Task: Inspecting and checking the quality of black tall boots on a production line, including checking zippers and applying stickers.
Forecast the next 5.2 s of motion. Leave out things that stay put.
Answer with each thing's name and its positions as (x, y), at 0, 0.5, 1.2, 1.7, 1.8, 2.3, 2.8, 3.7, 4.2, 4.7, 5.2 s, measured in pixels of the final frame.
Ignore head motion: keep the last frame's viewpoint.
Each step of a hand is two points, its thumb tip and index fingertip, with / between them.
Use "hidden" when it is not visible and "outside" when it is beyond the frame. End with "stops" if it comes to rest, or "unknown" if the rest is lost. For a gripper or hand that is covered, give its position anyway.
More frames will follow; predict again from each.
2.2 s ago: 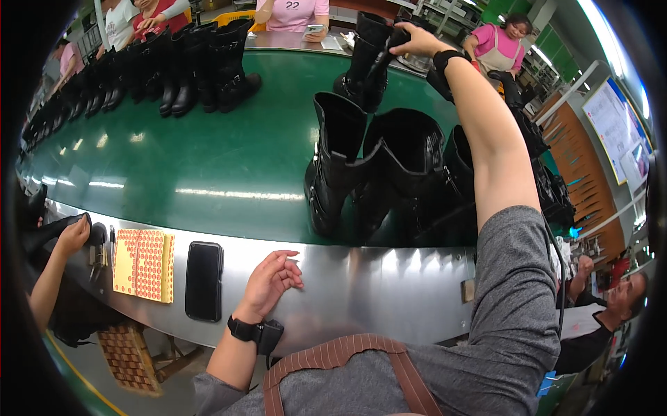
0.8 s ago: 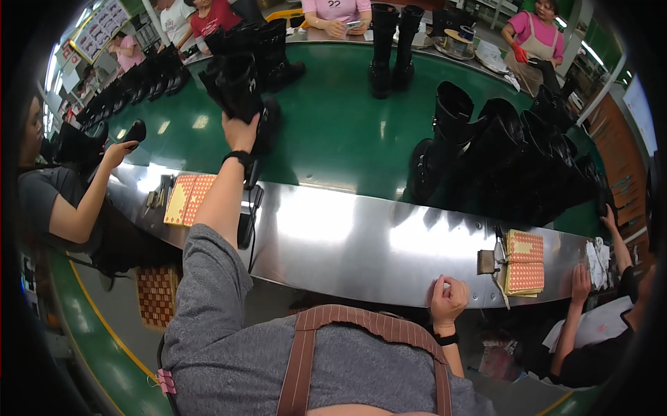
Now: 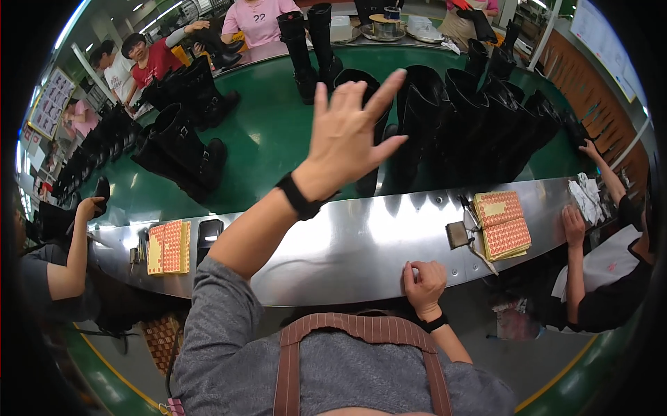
tall black quilted boot: (363, 109) (372, 144) (268, 244) (264, 234) (253, 240) (238, 233) (246, 216) (246, 216) (246, 216) (246, 216) (243, 208)
tall black quilted boot: (419, 120) (405, 127) (411, 187) (430, 196) (441, 208) (474, 229) (485, 238) (506, 253) (509, 238) (494, 270) (443, 200)
left hand: (400, 137)/(402, 76) (404, 108)/(396, 104) (309, 263)/(200, 258) (323, 270)/(317, 259) (306, 266)/(301, 255) (295, 256)/(289, 248) (352, 273)/(345, 247) (410, 239)/(418, 185) (429, 260)/(445, 206) (364, 258)/(369, 235) (302, 252)/(272, 234)
right hand: (411, 264)/(413, 269) (412, 262)/(415, 266) (386, 237)/(388, 227) (384, 246)/(385, 238) (396, 245)/(395, 236) (423, 253)/(429, 226) (431, 263)/(437, 237) (435, 267)/(457, 238) (451, 252)/(458, 227) (425, 262)/(441, 238) (403, 246)/(417, 237)

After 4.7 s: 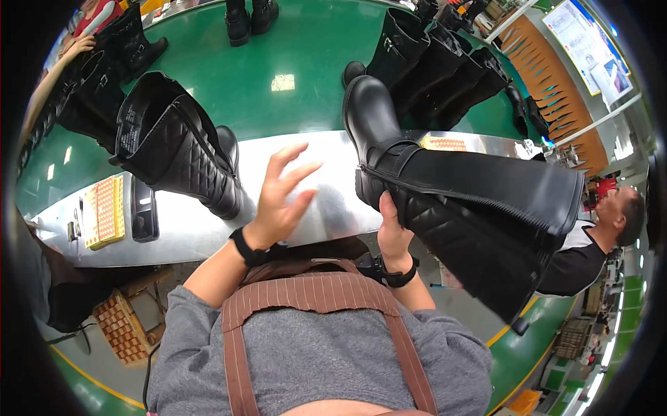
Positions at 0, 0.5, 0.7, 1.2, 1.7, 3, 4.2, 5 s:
tall black quilted boot: (182, 151) (178, 147) (171, 153) (163, 170) (169, 164) (189, 234) (163, 191) (162, 202)
tall black quilted boot: (459, 203) (394, 135) (389, 132) stops
left hand: (315, 192)/(319, 166) (242, 194)/(209, 177) (231, 191)/(218, 180) (242, 196)/(228, 179) (222, 194)/(218, 176) (254, 214)/(249, 198) (243, 201)/(230, 184) (267, 197)/(253, 184)
right hand: (379, 197)/(397, 171) (351, 183)/(365, 175) (353, 185)/(364, 177) (355, 182)/(362, 184) (372, 191)/(415, 177) (249, 234)/(258, 232) (347, 203)/(346, 204) (452, 157)/(454, 154)

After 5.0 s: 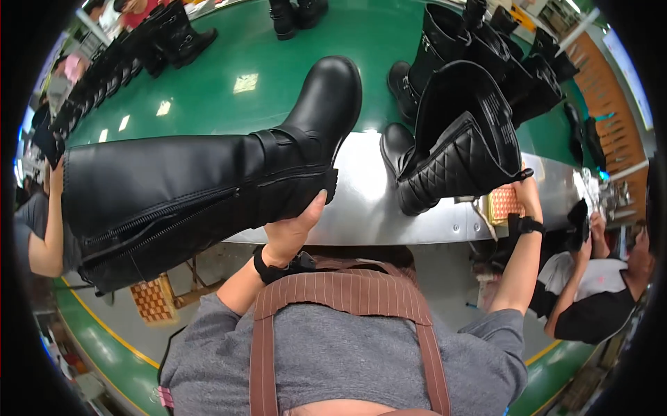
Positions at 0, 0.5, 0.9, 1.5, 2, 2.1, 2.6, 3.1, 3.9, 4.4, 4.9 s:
tall black quilted boot: (214, 185) (224, 136) (237, 153) (204, 160) (235, 169) (234, 172) (229, 168) (231, 177) (228, 182) (230, 200) (299, 145)
small round red sticker: hidden hidden (454, 120) (299, 108) (303, 125) (299, 125) (302, 122) (300, 126) (306, 129) (312, 134) hidden
left hand: (323, 194)/(311, 179) (327, 207)/(318, 181) (345, 237)/(340, 216) (283, 187)/(274, 171) (292, 193)/(284, 181) (292, 194)/(284, 182) (296, 194)/(289, 184) (291, 195)/(284, 186) (296, 200)/(287, 191) (303, 206)/(295, 197) (321, 214)/(304, 191)
right hand: (512, 177)/(514, 174) (561, 131)/(558, 124) (471, 112)/(475, 106) (523, 177)/(525, 174) (512, 182)/(513, 179) (512, 183)/(513, 180) (520, 182)/(518, 177) (525, 182)/(527, 178) (463, 150)/(463, 149) (400, 146)/(402, 140) (564, 207)/(590, 135)

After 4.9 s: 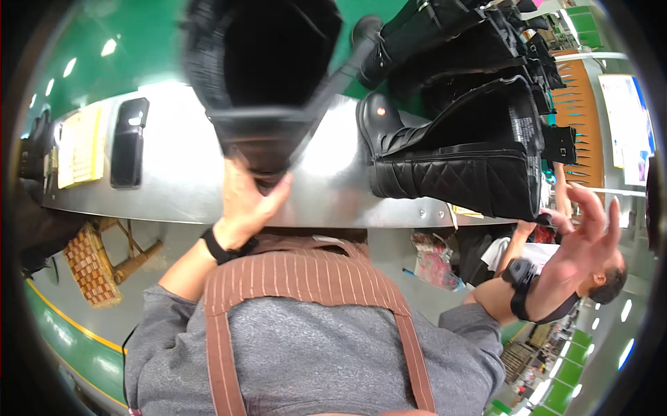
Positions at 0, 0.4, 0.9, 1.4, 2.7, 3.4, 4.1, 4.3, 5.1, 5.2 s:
tall black quilted boot: (261, 94) (400, 146) (331, 47) outside outside stops
tall black quilted boot: (459, 154) (496, 104) (375, 103) outside outside stops
pair of tall black boots: (432, 44) (432, 44) (432, 44) (432, 44) (431, 21) outside outside stops
tall black quilted boot: (503, 4) (503, 4) (503, 4) (503, 4) (503, 4) (503, 4) (503, 4) outside outside (408, 6)
tall black quilted boot: (549, 38) (549, 38) (549, 38) (549, 38) (549, 38) (549, 38) (549, 38) (485, 7) outside (481, 49)
left hand: (288, 183)/(269, 153) (349, 210)/(335, 146) (151, 101)/(166, 89) (177, 97)/(185, 101) (438, 72)/(411, 23) outside (206, 54)/(207, 44) (246, 105)/(255, 101) (296, 118)/(273, 70) (339, 144)/(302, 48)
right hand: (570, 243)/(598, 187) (432, 229)/(475, 177) outside outside (394, 179)/(396, 189) (393, 179)/(397, 191) outside outside outside outside

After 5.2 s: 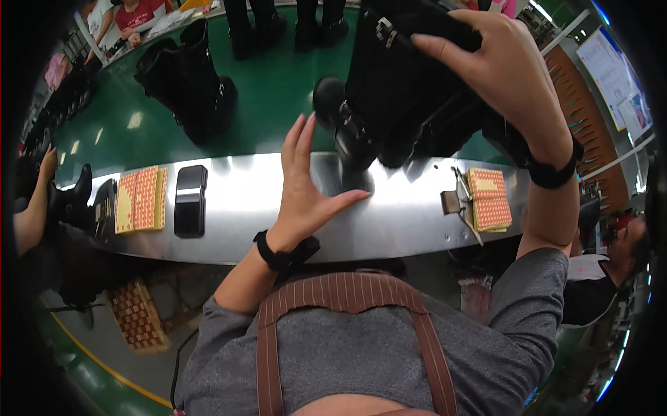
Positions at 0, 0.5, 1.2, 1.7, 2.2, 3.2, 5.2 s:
tall black quilted boot: (373, 83) (280, 165) (258, 194) (270, 192) (246, 230) (254, 217) (261, 207)
tall black quilted boot: (422, 99) (416, 166) (444, 184) (439, 194) (461, 230) (464, 221) (431, 175)
left hand: (356, 193)/(314, 129) (326, 218)/(310, 190) (311, 219)/(315, 197) (298, 224)/(317, 207) (336, 232)/(335, 213) (323, 231)/(322, 211) (309, 209)/(297, 195)
right hand: (424, 50)/(439, 34) (394, 229)/(424, 181) (395, 218)/(393, 194) (398, 226)/(387, 205) (372, 230)/(373, 208) (393, 234)/(395, 213) (483, 194)/(483, 191)

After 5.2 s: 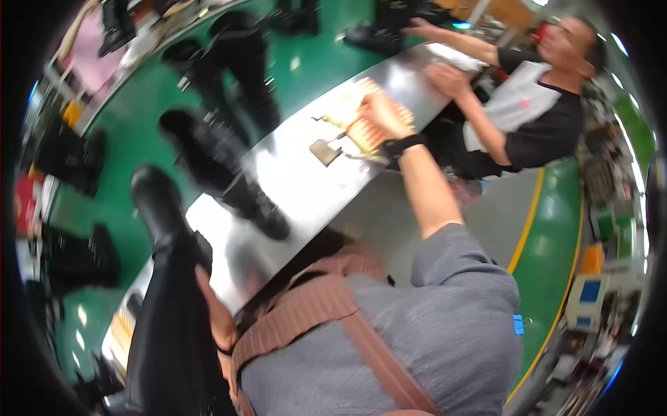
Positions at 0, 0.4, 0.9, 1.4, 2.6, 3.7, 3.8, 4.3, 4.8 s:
tall black quilted boot: (175, 296) (169, 257) (185, 313) (211, 328) (124, 305) (133, 304) stops
tall black quilted boot: (221, 172) (221, 172) (221, 172) (221, 172) (229, 195) (250, 266) (270, 257) (256, 273) (259, 274)
left hand: (200, 272)/(190, 266) (192, 273)/(183, 256) (197, 279)/(173, 272) (195, 274)/(163, 259) (170, 295)/(147, 301) (242, 252)/(226, 232) (238, 247)/(216, 228) (236, 254)/(205, 233) (234, 258)/(203, 235)
right hand: (365, 112)/(364, 109) (357, 116)/(357, 109) (367, 115)/(362, 107) (363, 80)/(369, 79) (212, 186)/(170, 130) (361, 112)/(364, 108) (363, 111)/(366, 107) (361, 110)/(366, 102) (363, 113)/(366, 110)

